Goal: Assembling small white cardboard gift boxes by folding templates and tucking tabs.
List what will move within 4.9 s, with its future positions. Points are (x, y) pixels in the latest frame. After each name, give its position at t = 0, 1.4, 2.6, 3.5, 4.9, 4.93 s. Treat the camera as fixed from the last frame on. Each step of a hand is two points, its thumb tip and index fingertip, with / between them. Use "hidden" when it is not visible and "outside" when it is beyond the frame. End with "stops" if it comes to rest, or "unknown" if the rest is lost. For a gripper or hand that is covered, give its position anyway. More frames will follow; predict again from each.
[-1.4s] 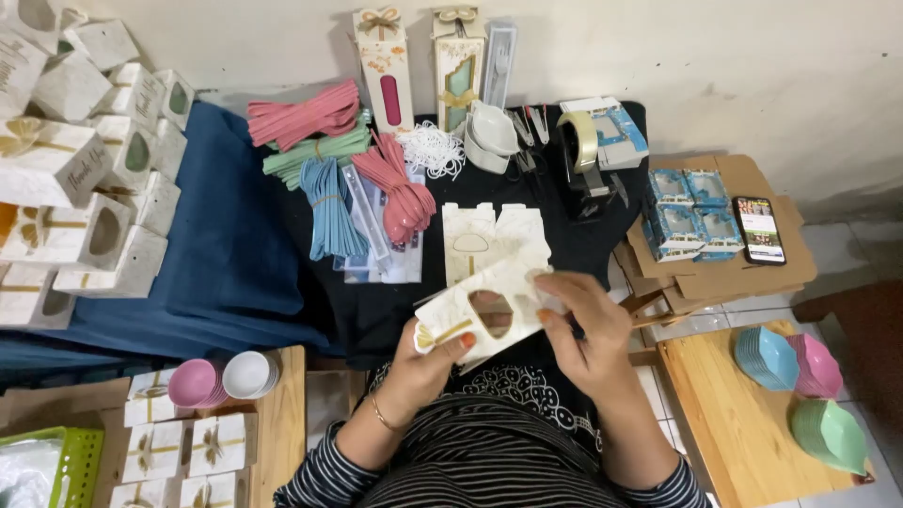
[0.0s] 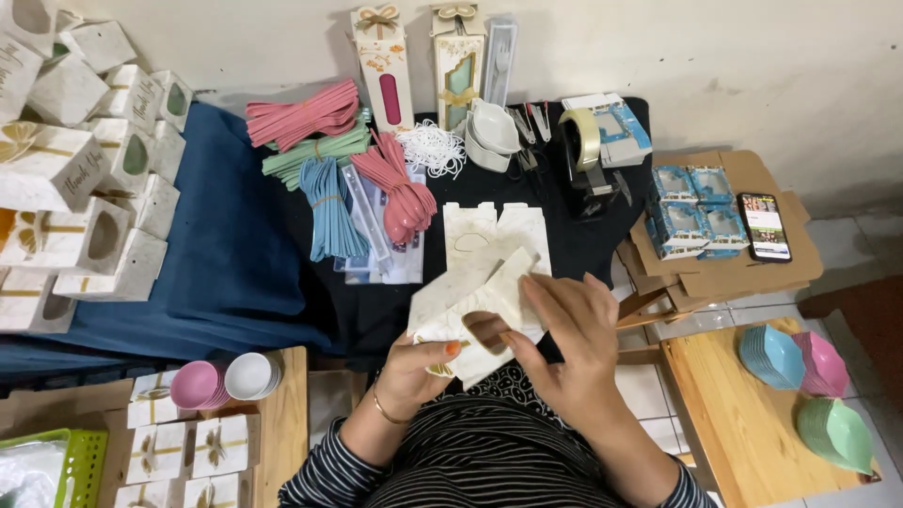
left hand: (460, 346)/(475, 318) (473, 345)/(493, 311) (454, 327)/(484, 314) (472, 324)/(467, 280) (438, 297)/(440, 278) (438, 298)/(440, 276)
right hand: (508, 332)/(526, 287) (514, 330)/(500, 299) (520, 340)/(509, 323) (517, 304)/(504, 283) (497, 360)/(503, 333) (498, 360)/(505, 337)

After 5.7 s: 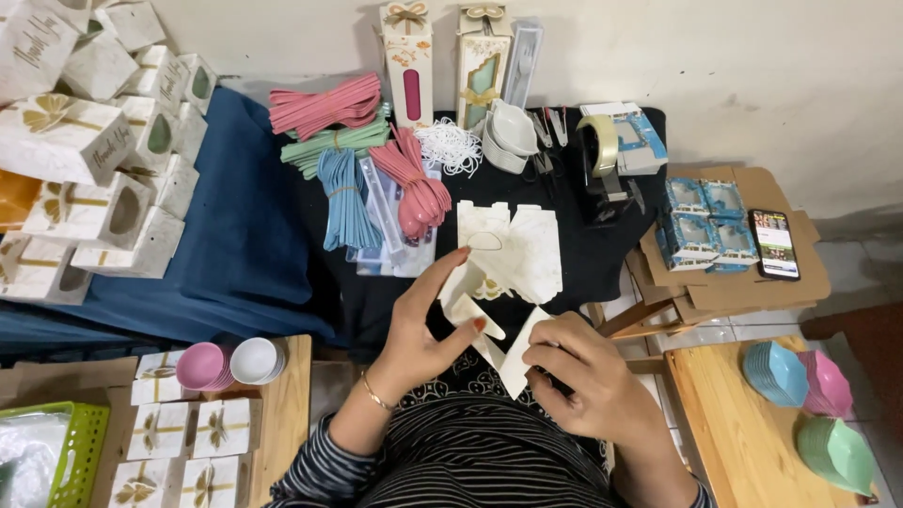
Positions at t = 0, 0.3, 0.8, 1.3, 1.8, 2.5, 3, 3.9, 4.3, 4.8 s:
white cardboard gift box with gold bow print: (494, 322) (500, 323) (495, 319) (499, 320) (489, 347) (503, 308) (504, 306) (503, 306) (502, 304) (497, 292)
left hand: (481, 315)/(465, 254) (475, 301)/(476, 285) (493, 290)/(471, 288) (473, 307)/(482, 248) (474, 364)/(520, 276) (490, 303)/(480, 249) (484, 315)/(479, 263) (492, 306)/(473, 270) (486, 304)/(484, 265) (496, 336)/(474, 257)
right hand: (530, 360)/(528, 362) (552, 359)/(546, 353) (540, 335)/(527, 341) (544, 345)/(531, 349) (546, 341)/(531, 342) (515, 310)/(538, 259) (522, 314)/(516, 299) (508, 310)/(528, 253) (539, 294)/(535, 252) (522, 326)/(521, 308)

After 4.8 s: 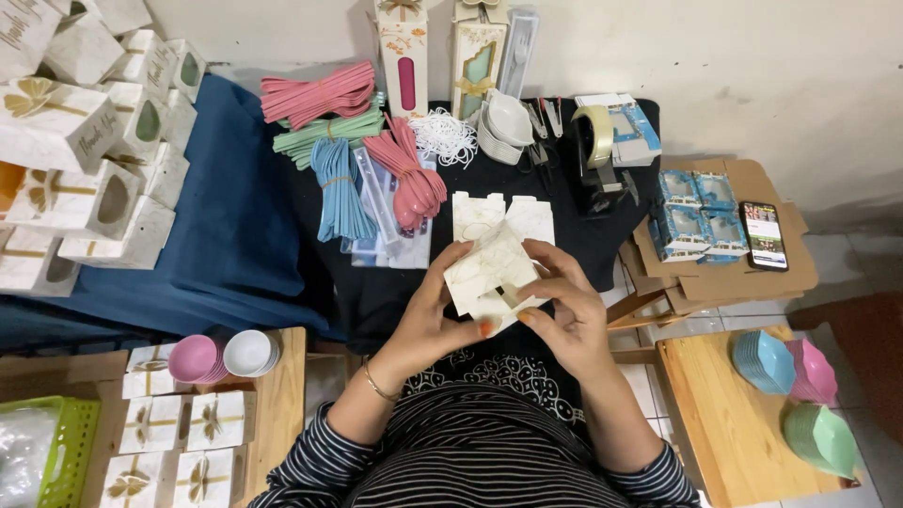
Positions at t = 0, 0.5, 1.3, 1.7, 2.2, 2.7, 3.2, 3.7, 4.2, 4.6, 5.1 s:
white cardboard gift box with gold bow print: (494, 279) (496, 278) (480, 243) (483, 239) (500, 234) (504, 217) (514, 229) (514, 254) (517, 271) stops
left hand: (493, 323)/(471, 245) (497, 315)/(472, 250) (471, 254)/(446, 217) (484, 251)/(443, 204) (491, 248)/(463, 178) (501, 221)/(473, 176) (522, 291)/(528, 235) (494, 301)/(512, 257) (503, 312)/(527, 279) (502, 309)/(533, 275) (502, 316)/(514, 247)
right hand: (519, 313)/(518, 295) (498, 290)/(531, 244) (512, 262)/(536, 218) (502, 268)/(522, 227) (506, 268)/(539, 239) (518, 236)/(536, 208) (538, 235)/(562, 204) (573, 245)/(564, 199) (531, 245)/(538, 234) (535, 246)/(541, 234) (523, 313)/(526, 259)

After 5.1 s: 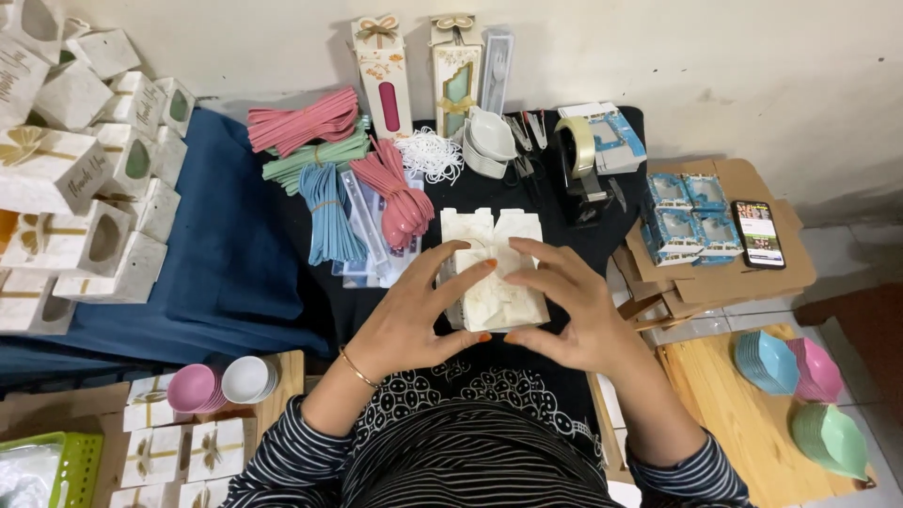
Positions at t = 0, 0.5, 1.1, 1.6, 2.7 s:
white cardboard gift box with gold bow print: (498, 289) (491, 287) (492, 292) (494, 299) (485, 309)
left hand: (487, 333)/(495, 264) (486, 329)/(487, 256) (486, 339)/(490, 277) (490, 349)/(496, 289) (458, 261)/(496, 271)
right hand: (504, 330)/(504, 277) (520, 304)/(506, 295) (500, 329)/(505, 276) (499, 321)/(493, 274) (519, 267)/(508, 256)

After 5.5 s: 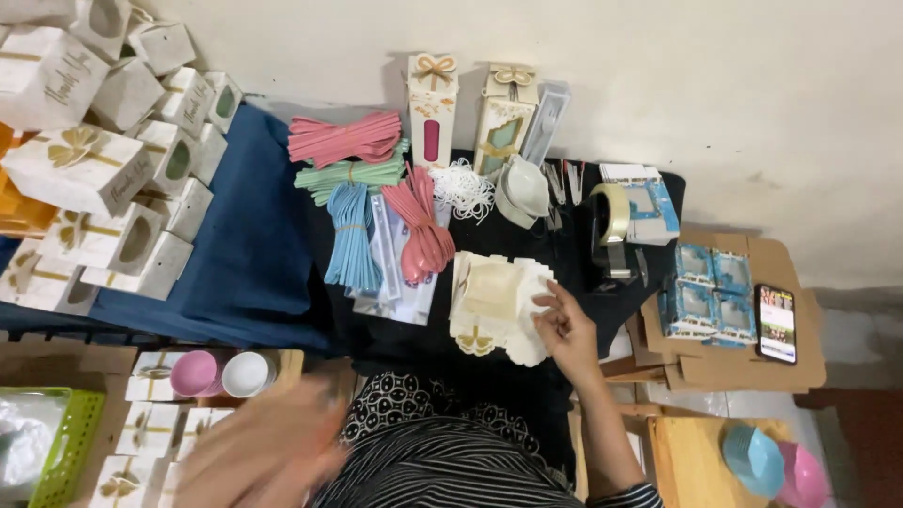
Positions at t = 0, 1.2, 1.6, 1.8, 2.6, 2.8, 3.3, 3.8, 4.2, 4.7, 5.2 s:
small white bowl: (246, 374) (246, 374) (246, 374) (246, 374) (262, 365) (261, 363) (251, 368) (425, 374) (479, 291) (476, 292) (484, 303)
left hand: (308, 462)/(299, 461) (344, 505)/(346, 484) (355, 420)/(368, 393) (329, 409)/(333, 390) (262, 385)/(272, 343) (268, 388)/(269, 342) (260, 382)/(265, 338) (440, 406)/(453, 329) (472, 341)/(468, 242) (478, 337)/(469, 241) (484, 347)/(478, 252)
right hand: (536, 319)/(549, 283) (501, 336)/(532, 253) (482, 335)/(515, 263) (494, 335)/(531, 260) (527, 351)/(525, 323) (525, 348)/(523, 322) (537, 349)/(533, 324) (473, 391)/(456, 387) (508, 311)/(503, 318) (489, 315)/(502, 331) (489, 327)/(498, 330)

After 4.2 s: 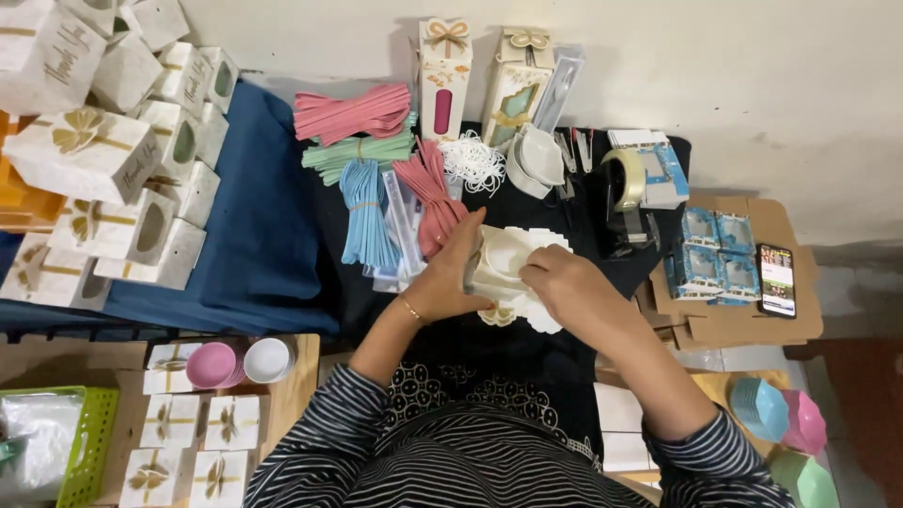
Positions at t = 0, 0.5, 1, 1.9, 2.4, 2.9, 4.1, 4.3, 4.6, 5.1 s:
left hand: (495, 309)/(485, 212) (499, 305)/(485, 211) (505, 315)/(493, 222) (502, 318)/(483, 226) (494, 319)/(488, 272) (495, 306)/(472, 246) (493, 307)/(505, 299) (488, 299)/(500, 290) (492, 297)/(498, 289) (491, 300)/(482, 273)
right hand: (529, 278)/(524, 285) (504, 284)/(519, 300) (504, 296)/(513, 299) (524, 258)/(519, 242) (525, 305)/(536, 262) (518, 313)/(527, 286) (510, 284)/(515, 278) (510, 297)/(512, 284) (510, 299)/(509, 288) (535, 265)/(533, 250)

